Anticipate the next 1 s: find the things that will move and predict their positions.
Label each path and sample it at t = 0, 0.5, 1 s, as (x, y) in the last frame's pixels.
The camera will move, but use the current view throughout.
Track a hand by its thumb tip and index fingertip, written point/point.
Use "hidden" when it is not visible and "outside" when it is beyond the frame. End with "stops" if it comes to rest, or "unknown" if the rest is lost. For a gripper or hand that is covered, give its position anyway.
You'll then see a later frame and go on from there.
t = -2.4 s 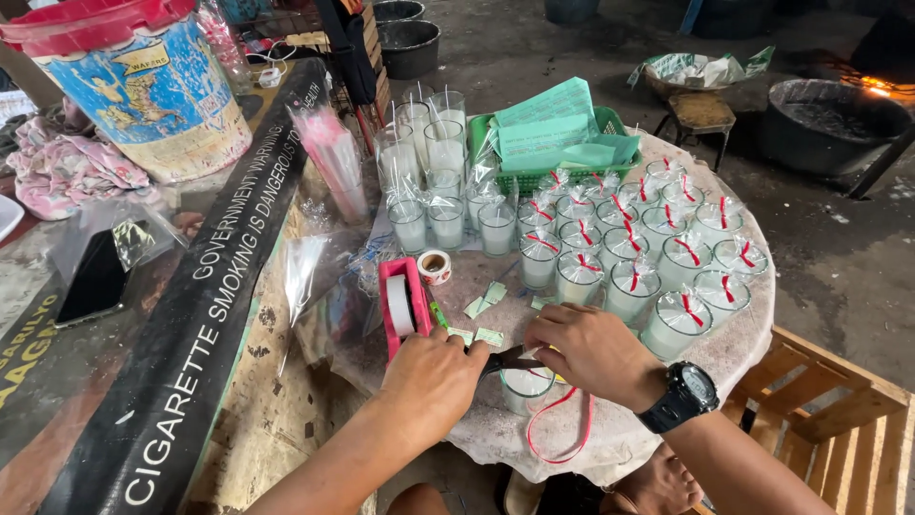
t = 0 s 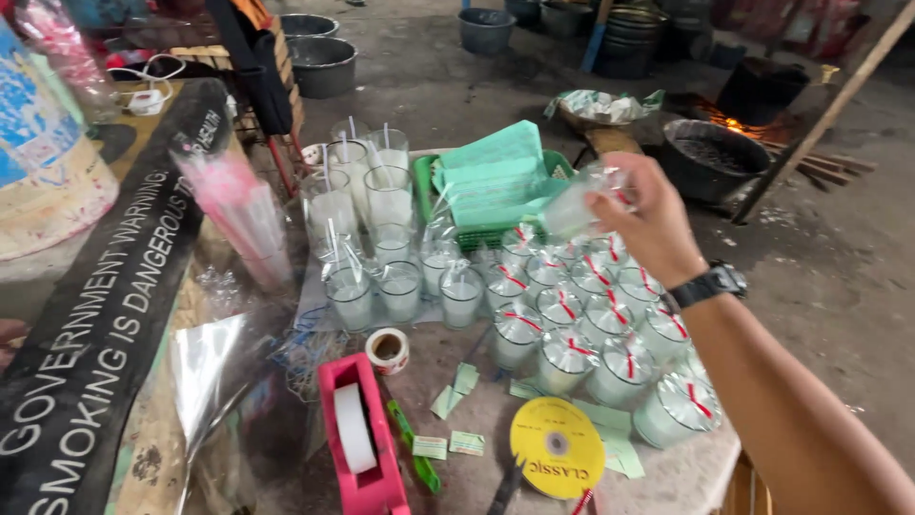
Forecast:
plastic-wrapped glass candle with red ribbon: (583, 205) (479, 236) (449, 267)
right hand: (581, 198)/(604, 164) (467, 253)/(471, 216) (443, 315)/(460, 287)

